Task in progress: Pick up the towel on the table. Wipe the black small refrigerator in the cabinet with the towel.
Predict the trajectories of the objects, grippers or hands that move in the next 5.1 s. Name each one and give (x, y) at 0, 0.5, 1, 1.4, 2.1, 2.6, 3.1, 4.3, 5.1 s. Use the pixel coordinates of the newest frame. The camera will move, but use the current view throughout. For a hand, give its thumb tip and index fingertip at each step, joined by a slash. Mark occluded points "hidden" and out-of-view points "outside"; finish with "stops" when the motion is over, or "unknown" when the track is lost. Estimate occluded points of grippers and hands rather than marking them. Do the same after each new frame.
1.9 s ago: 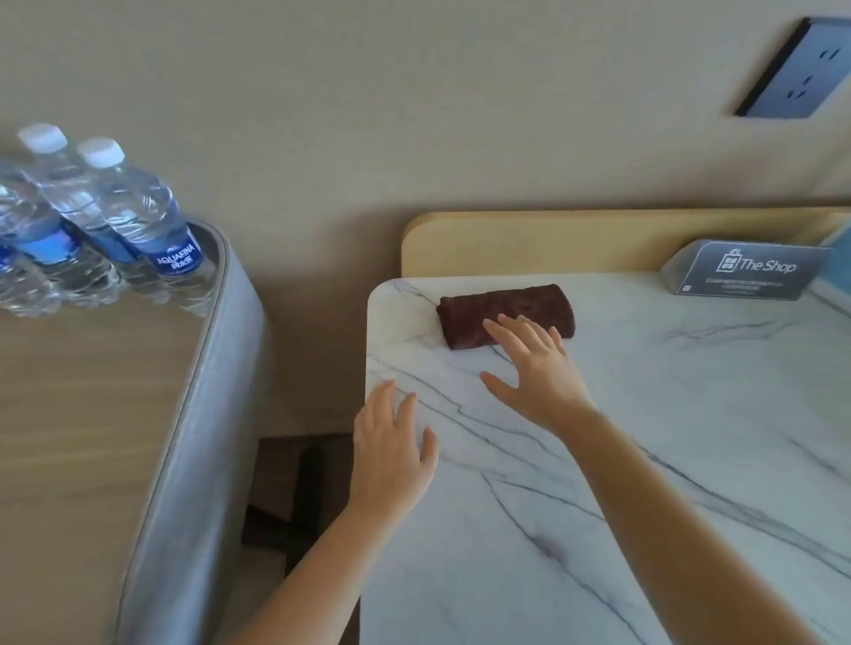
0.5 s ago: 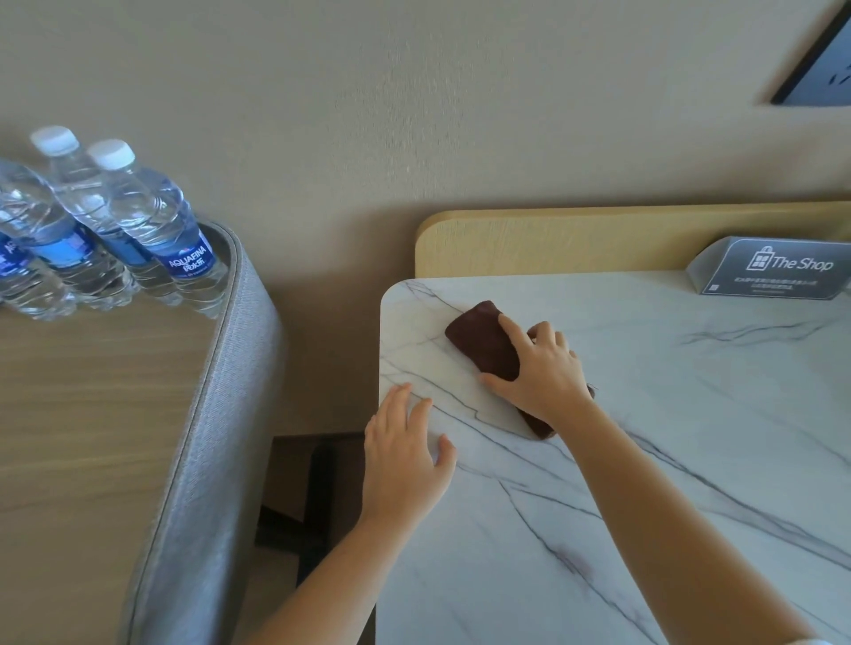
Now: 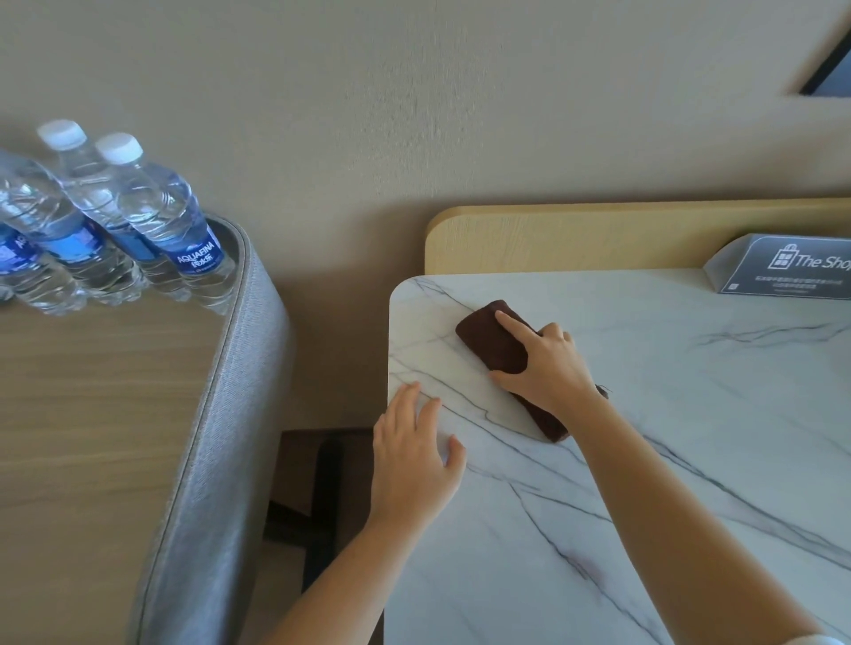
folded dark brown towel: (524, 370) (521, 374) (545, 420) (588, 548) outside hidden hidden hidden outside
left hand: (449, 440)/(438, 410) (450, 440)/(438, 410) (450, 441)/(439, 412) (458, 528)/(451, 475) outside unknown
right hand: (489, 366)/(499, 305) (498, 361)/(504, 306) (518, 396)/(532, 348) (562, 509)/(603, 454) outside unknown

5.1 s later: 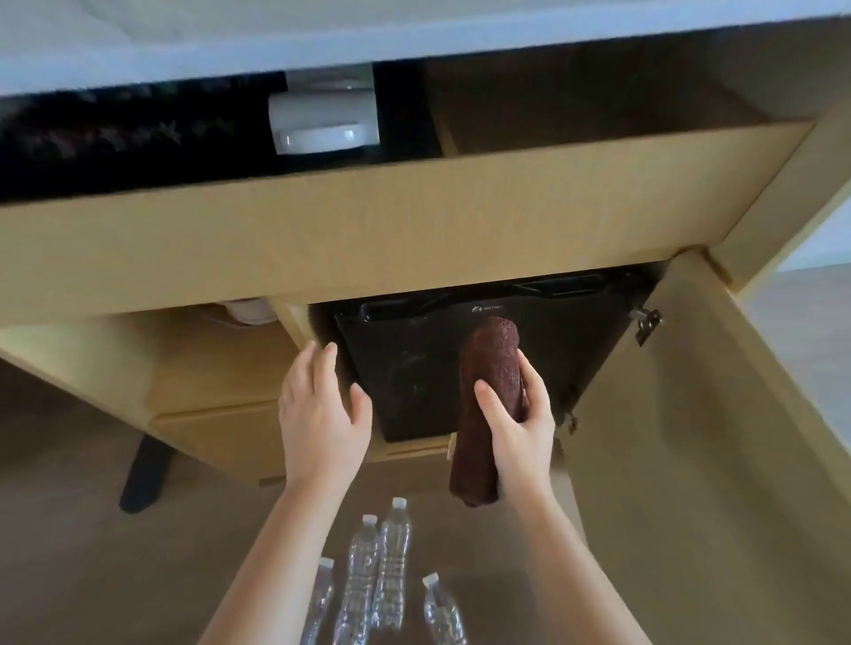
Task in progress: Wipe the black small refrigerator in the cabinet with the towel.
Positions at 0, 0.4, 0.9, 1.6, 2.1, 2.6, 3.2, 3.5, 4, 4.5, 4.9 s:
folded dark brown towel: (484, 411) (465, 401) (451, 387) (439, 379) (414, 388) (398, 413) (382, 421) (377, 405) (375, 401) (371, 397) (387, 421)
left hand: (352, 390)/(333, 350) (370, 382)/(350, 353) (365, 386)/(331, 358) (358, 382)/(330, 357) (344, 386)/(309, 366) (341, 387)/(312, 360) (333, 391)/(310, 365) (331, 392)/(312, 370) (332, 394)/(311, 371) (330, 393)/(314, 365) (336, 397)/(316, 366)
right hand: (478, 383)/(512, 348) (459, 384)/(495, 358) (438, 374)/(477, 355) (421, 364)/(456, 352) (396, 372)/(416, 351) (379, 396)/(398, 377) (368, 404)/(376, 389) (363, 387)/(379, 376) (361, 384)/(373, 368) (358, 378)/(368, 358) (377, 403)/(382, 382)

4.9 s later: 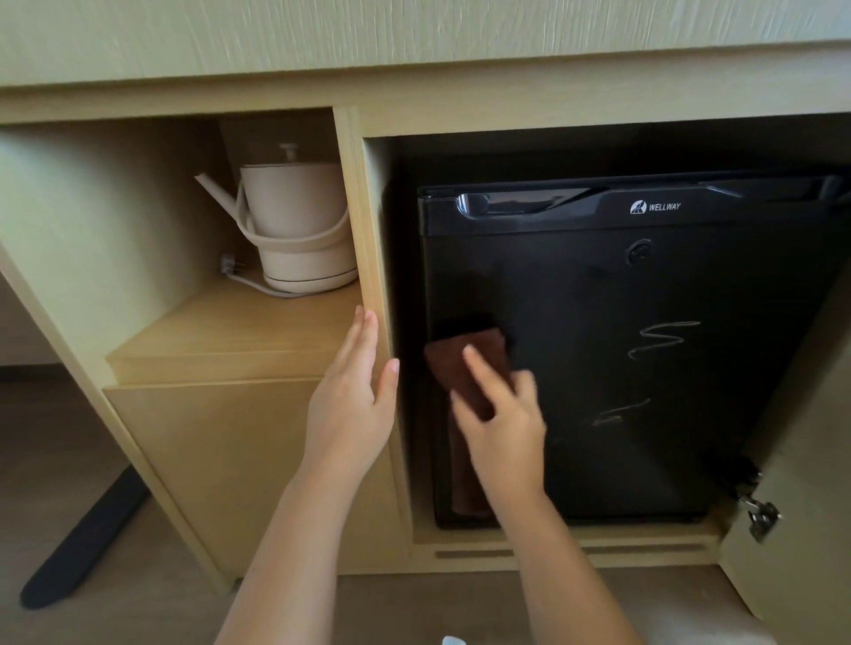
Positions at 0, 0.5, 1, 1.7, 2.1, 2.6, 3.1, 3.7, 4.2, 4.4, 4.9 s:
folded dark brown towel: (472, 419) (499, 475) (513, 480) (516, 508) (596, 362) (622, 342) (587, 325) (661, 314) (694, 333) (631, 354) (584, 365)
left hand: (395, 354)/(374, 297) (426, 371)/(397, 319) (457, 387)/(436, 327) (456, 390)/(436, 331) (471, 346)/(433, 288) (537, 241)/(526, 170) (537, 240)/(529, 202) (535, 242)/(528, 201) (535, 247)/(529, 202) (525, 247)/(528, 201) (516, 247)/(523, 200)
right hand: (454, 391)/(472, 341) (476, 445)/(493, 403) (492, 449)/(513, 407) (499, 472)/(514, 432) (594, 323)/(640, 283) (622, 296)/(657, 252) (564, 278)/(598, 243) (652, 272)/(687, 239) (680, 291)/(718, 251) (611, 313)/(635, 272) (558, 333)/(582, 287)

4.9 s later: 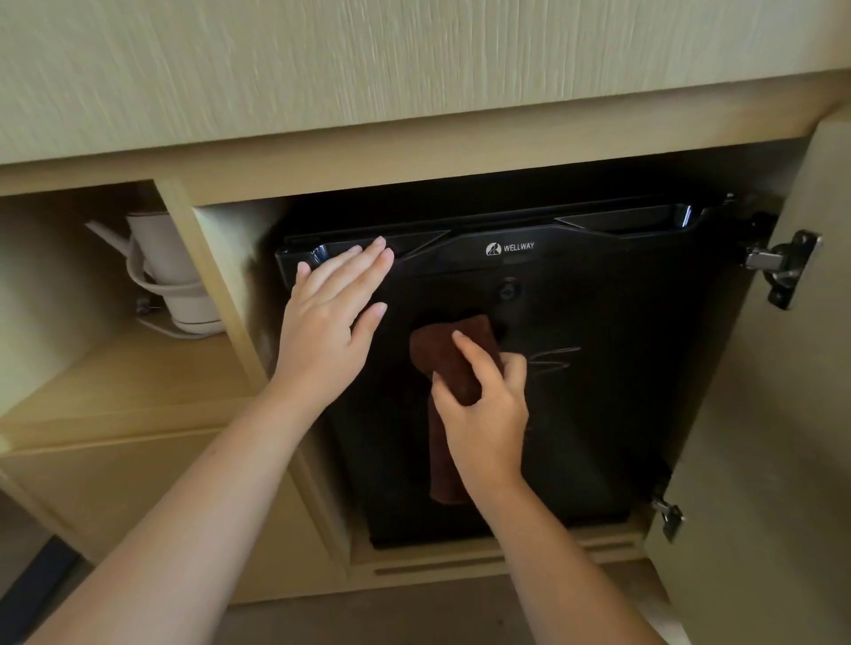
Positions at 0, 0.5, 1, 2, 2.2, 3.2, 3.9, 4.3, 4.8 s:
folded dark brown towel: (456, 406) (458, 411) (508, 407) (537, 364) (566, 364) (559, 405) (634, 341) (535, 395) (537, 407)
left hand: (379, 295)/(385, 246) (379, 292)/(383, 245) (438, 300)/(426, 244) (470, 292)/(453, 229) (469, 290)/(452, 228) (471, 288)/(452, 229) (472, 285)/(453, 228) (468, 288)/(453, 229) (464, 295)/(451, 231)
right hand: (433, 374)/(453, 327) (433, 384)/(445, 339) (491, 368)/(515, 327) (525, 321)/(561, 284) (561, 317)/(601, 285) (543, 365)/(578, 329) (631, 286)/(663, 247) (514, 358)/(534, 311) (522, 368)/(547, 324)

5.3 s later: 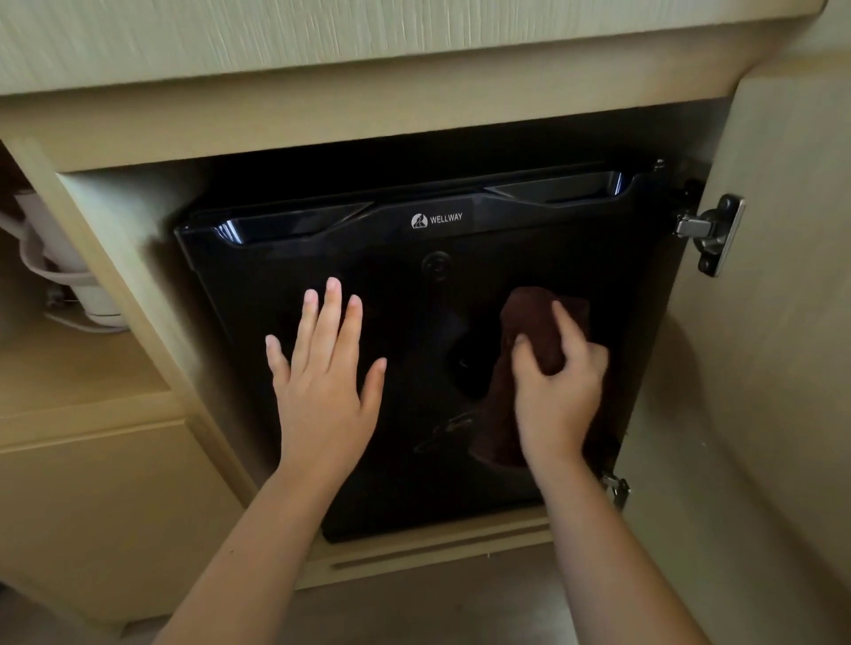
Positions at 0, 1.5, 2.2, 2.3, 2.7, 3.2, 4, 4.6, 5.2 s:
folded dark brown towel: (529, 378) (486, 409) (475, 456) (496, 438) (462, 471) (479, 469) (399, 484) (397, 456) (348, 433)
left hand: (378, 358)/(350, 298) (379, 377)/(353, 310) (407, 393)/(377, 339) (400, 411)/(373, 358) (383, 421)/(364, 365) (383, 425)/(366, 369) (316, 427)/(260, 377) (307, 426)/(260, 375) (282, 423)/(241, 367)
right hand: (520, 337)/(553, 300) (462, 379)/(482, 334) (462, 418)/(483, 383) (493, 396)/(521, 366) (450, 428)/(474, 393) (470, 429)/(497, 395) (383, 445)/(402, 405) (381, 417)/(403, 377) (321, 398)/(342, 350)

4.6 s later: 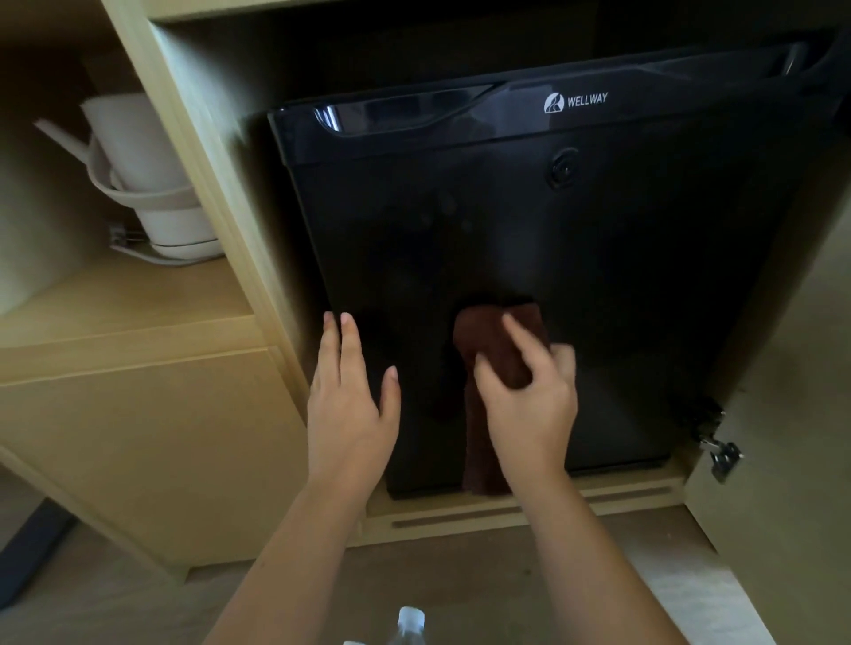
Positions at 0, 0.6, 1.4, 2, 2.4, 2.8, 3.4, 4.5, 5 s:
folded dark brown towel: (497, 396) (448, 367) (498, 341) (431, 320) (537, 428) (651, 369) (595, 409) (569, 473) (591, 488)
left hand: (395, 361)/(345, 303) (372, 355)/(327, 292) (386, 353)/(333, 297) (370, 350)/(334, 297) (400, 350)/(334, 299) (413, 360)/(339, 301) (406, 364)/(341, 301) (412, 366)/(340, 301) (413, 368)/(340, 300)
right hand: (478, 353)/(503, 310) (418, 327)/(442, 272) (473, 287)/(508, 240) (397, 277)/(422, 220) (508, 394)/(526, 349) (649, 316)/(687, 284) (592, 369)/(626, 338) (566, 424)/(584, 398) (586, 439)/(604, 414)

